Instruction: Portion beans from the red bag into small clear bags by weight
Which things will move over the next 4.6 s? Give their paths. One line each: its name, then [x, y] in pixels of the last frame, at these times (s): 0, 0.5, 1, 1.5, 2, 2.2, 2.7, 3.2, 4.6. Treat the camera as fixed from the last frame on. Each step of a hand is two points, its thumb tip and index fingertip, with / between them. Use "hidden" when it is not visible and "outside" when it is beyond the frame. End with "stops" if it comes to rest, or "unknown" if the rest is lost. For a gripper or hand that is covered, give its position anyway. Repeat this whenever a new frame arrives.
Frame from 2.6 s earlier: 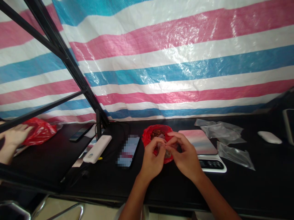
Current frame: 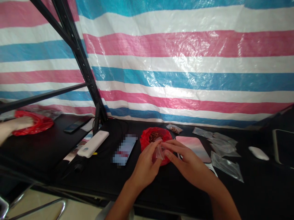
small clear bag of beans: [160, 152] [159, 162] [149, 155] [146, 152] [146, 147] [144, 147] [140, 147] [145, 148] [149, 150]
small clear scoop cup: [158, 141] [158, 141] [158, 142] [164, 147] [159, 145] [159, 145] [165, 147] [158, 150] [152, 148]
left hand: [161, 156]/[161, 140] [164, 170]/[163, 151] [155, 156]/[155, 150] [151, 154]/[147, 152] [150, 151]/[150, 147] [149, 149]/[149, 145] [144, 145]/[145, 144] [150, 151]/[149, 146] [150, 150]/[152, 146]
right hand: [163, 151]/[155, 146] [161, 162]/[155, 166] [162, 143]/[157, 142] [168, 150]/[159, 146] [161, 146]/[154, 140] [162, 147]/[154, 141] [170, 150]/[160, 145] [163, 152]/[155, 147] [157, 150]/[145, 149]

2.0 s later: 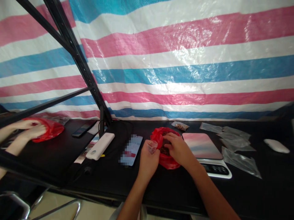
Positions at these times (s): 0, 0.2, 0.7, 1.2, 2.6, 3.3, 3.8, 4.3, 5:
small clear scoop cup: [166, 144] [166, 143] [171, 146] [165, 148] [158, 147] [168, 137] [165, 141] [163, 143] [162, 139]
left hand: [157, 151]/[156, 146] [156, 148]/[155, 145] [150, 145]/[151, 144] [157, 150]/[155, 146] [157, 149]/[158, 145] [155, 145]/[151, 149] [154, 147]/[152, 146] [156, 146]/[153, 144] [154, 143]/[151, 141]
right hand: [168, 144]/[160, 139] [168, 145]/[160, 140] [177, 148]/[167, 143] [170, 151]/[161, 146] [164, 149]/[152, 149] [171, 139]/[163, 134] [170, 144]/[159, 139] [166, 144]/[158, 140] [165, 143]/[159, 138]

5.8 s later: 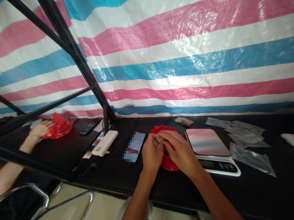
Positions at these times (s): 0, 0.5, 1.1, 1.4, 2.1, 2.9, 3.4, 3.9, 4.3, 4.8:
small clear bag of beans: [156, 143] [155, 142] [154, 140] [157, 141] [155, 140] [152, 141] [155, 141] [156, 141] [155, 141] [149, 139]
small clear scoop cup: [160, 138] [158, 136] [170, 135] [172, 136] [170, 137] [168, 134] [160, 137] [158, 137] [157, 136] [165, 133]
left hand: [160, 141]/[159, 140] [160, 141]/[158, 139] [158, 143]/[157, 142] [161, 146]/[160, 142] [160, 143]/[159, 138] [156, 138]/[155, 138] [158, 140]/[159, 138] [160, 140]/[159, 138] [160, 139]/[158, 137] [155, 136]/[151, 134]
right hand: [166, 141]/[157, 135] [164, 142]/[156, 138] [174, 136]/[166, 134] [177, 138]/[169, 135] [174, 141]/[167, 135] [174, 137]/[167, 131] [166, 138]/[155, 133] [166, 139]/[153, 133] [166, 139]/[153, 134] [169, 135]/[163, 130]

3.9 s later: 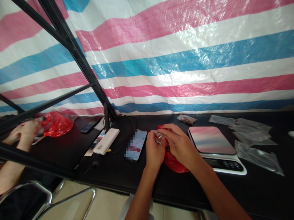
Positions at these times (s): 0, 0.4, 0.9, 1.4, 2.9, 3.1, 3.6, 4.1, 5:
small clear bag of beans: [158, 139] [157, 139] [151, 137] [150, 141] [219, 139] stops
small clear scoop cup: [160, 134] [160, 134] [168, 131] [170, 141] [164, 133] stops
red plastic bag of beans: [173, 149] [173, 149] [173, 149] [173, 149] [173, 149] [173, 149] [173, 147] [171, 136] [168, 138]
left hand: [162, 138]/[161, 135] [163, 136]/[161, 135] [157, 133]/[153, 131] [158, 133]/[150, 131] [165, 141]/[163, 130] [160, 139]/[161, 132] [159, 137]/[155, 130] [152, 136]/[153, 135] [147, 135]/[148, 133]
right hand: [169, 137]/[155, 131] [169, 137]/[155, 131] [171, 133]/[166, 128] [175, 135]/[168, 132] [226, 122]/[218, 119] [225, 122]/[217, 119] [181, 143]/[184, 135] [193, 132]/[188, 130] [228, 126]/[222, 123]

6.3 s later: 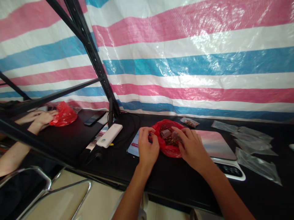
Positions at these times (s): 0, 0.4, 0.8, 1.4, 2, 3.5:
small clear bag of beans: [177, 136] [180, 137] [191, 128] [211, 137] [216, 141] [190, 134]
right hand: [180, 140]/[172, 127] [180, 138]/[175, 128] [191, 130]/[191, 122] [212, 135]/[209, 127] [243, 129]/[239, 125] [189, 135]/[184, 128]

